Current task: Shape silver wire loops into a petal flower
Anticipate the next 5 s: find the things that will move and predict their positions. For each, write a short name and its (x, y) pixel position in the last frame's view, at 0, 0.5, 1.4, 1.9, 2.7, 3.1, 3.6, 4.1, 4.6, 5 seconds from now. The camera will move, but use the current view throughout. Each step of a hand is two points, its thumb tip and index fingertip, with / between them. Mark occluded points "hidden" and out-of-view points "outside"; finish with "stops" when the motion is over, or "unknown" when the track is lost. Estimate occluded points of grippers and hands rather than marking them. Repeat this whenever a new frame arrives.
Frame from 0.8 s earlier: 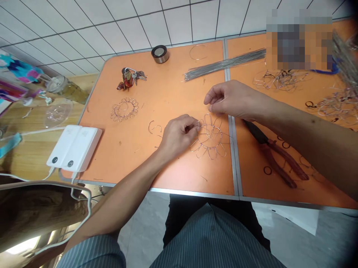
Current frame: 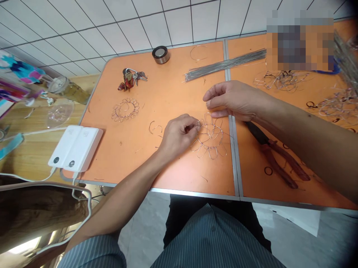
large silver wire flower: (211, 136) (211, 136) (210, 137) (210, 138) (210, 144) (208, 144) (204, 141) (201, 141) (198, 141) (198, 141)
left hand: (196, 128)/(200, 131) (195, 128)/(201, 130) (196, 128)/(200, 130) (196, 128)/(200, 131) (202, 129)/(200, 126) (201, 128)/(201, 125) (200, 124)/(197, 123) stops
right hand: (203, 109)/(206, 100) (200, 113)/(203, 102) (201, 119)/(204, 110) (209, 117)/(205, 110) (209, 119)/(204, 111) (206, 122)/(205, 113) (204, 126)/(205, 114) (200, 128)/(203, 118) (202, 127)/(201, 118) (201, 125)/(201, 118)

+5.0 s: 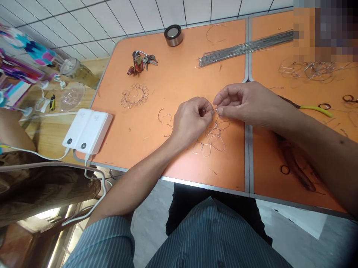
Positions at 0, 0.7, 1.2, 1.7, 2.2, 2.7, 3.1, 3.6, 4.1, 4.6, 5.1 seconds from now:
large silver wire flower: (209, 132) (209, 134) (210, 133) (211, 132) (208, 127) (210, 127) (209, 125) (212, 127) (215, 133) (215, 133) (217, 138)
left hand: (209, 115)/(210, 116) (209, 116)/(208, 117) (211, 113)/(209, 116) (208, 114)/(210, 115) (201, 113)/(201, 115) (201, 112)/(200, 114) (202, 109)/(200, 113) (203, 111)/(202, 115) (206, 114)/(209, 117) (200, 115)/(206, 115) (201, 129)/(212, 124)
right hand: (214, 116)/(215, 108) (218, 115)/(216, 107) (214, 115)/(216, 114) (217, 115)/(215, 117) (223, 106)/(219, 107) (229, 117)/(221, 119) (222, 122)/(220, 126) (221, 119)/(218, 124) (229, 113)/(219, 117) (220, 115)/(213, 115) (226, 111)/(217, 114)

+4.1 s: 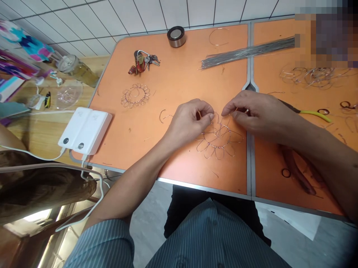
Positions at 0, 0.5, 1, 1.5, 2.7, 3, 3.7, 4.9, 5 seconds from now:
large silver wire flower: (218, 136) (217, 136) (219, 140) (221, 144) (216, 127) (216, 126) (216, 127) (216, 130) (215, 130)
left hand: (209, 116)/(211, 119) (203, 117)/(209, 117) (203, 131)/(215, 126) (213, 130)/(214, 132) (206, 117)/(207, 119) (204, 119)/(207, 120) (205, 111)/(202, 117) (204, 118)/(200, 120) (203, 119)/(199, 122)
right hand: (232, 116)/(221, 119) (222, 117)/(215, 117) (228, 114)/(220, 117) (228, 112)/(222, 115) (226, 120)/(221, 126) (227, 111)/(219, 116) (227, 113)/(221, 119) (230, 109)/(216, 110) (229, 109)/(217, 112)

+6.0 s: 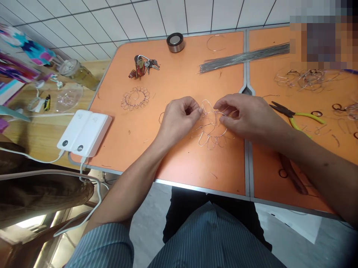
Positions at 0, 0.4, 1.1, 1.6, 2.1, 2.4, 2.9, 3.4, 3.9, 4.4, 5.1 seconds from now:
large silver wire flower: (212, 125) (214, 123) (214, 122) (213, 120) (213, 119) (214, 119) (212, 119) (214, 118) (216, 115) stops
left hand: (202, 111)/(197, 117) (204, 108)/(198, 114) (210, 111)/(203, 102) (209, 111)/(205, 103) (211, 110)/(206, 104) (211, 110)/(206, 106) (210, 109)/(206, 106) (206, 108)/(202, 105) (200, 93)/(201, 104) (208, 109)/(208, 108) (211, 102)/(208, 103)
right hand: (222, 118)/(212, 111) (216, 116)/(212, 106) (216, 115)/(213, 106) (218, 116)/(214, 103) (219, 115)/(216, 101) (218, 115)/(215, 103) (217, 116)/(215, 103) (219, 114)/(220, 102) (220, 109)/(224, 98) (219, 109)/(225, 96) (229, 106)/(231, 96)

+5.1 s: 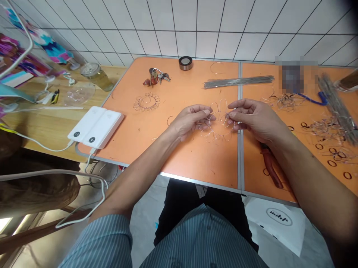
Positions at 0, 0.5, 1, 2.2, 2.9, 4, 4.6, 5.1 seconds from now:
large silver wire flower: (218, 121) (213, 129) (214, 131) (211, 130) (212, 127) (219, 130) stops
left hand: (214, 111)/(211, 112) (203, 119)/(204, 116) (204, 122)/(204, 118) (203, 124)/(205, 123) (202, 128)/(205, 127) unknown
right hand: (226, 116)/(228, 108) (225, 124)/(223, 118) (233, 122)/(228, 118) (226, 129)/(216, 127) (223, 131)/(219, 134) (227, 133)/(224, 132) (223, 134)/(221, 135) (222, 135)/(221, 139)

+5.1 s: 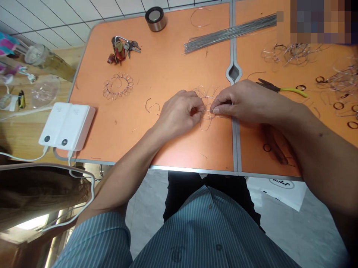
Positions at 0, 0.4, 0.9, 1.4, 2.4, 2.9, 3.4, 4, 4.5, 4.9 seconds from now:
large silver wire flower: (206, 108) (206, 107) (205, 103) (203, 103) (204, 104) (204, 104) (203, 104) (193, 107) stops
left hand: (199, 114)/(200, 116) (195, 113)/(201, 115) (186, 109)/(194, 110) (187, 108)/(193, 110) (184, 108)/(194, 112) (185, 109)/(195, 111) (181, 109)/(193, 104) (200, 145)/(209, 138) (210, 143)/(213, 140) (212, 144)/(214, 140)
right hand: (213, 112)/(213, 116) (217, 105)/(211, 105) (229, 98)/(221, 98) (221, 108)/(221, 108) (228, 112)/(218, 109) (224, 114)/(218, 109) (226, 116)/(220, 114) (225, 119)/(217, 119) (223, 112)/(230, 115) (217, 98)/(230, 107)

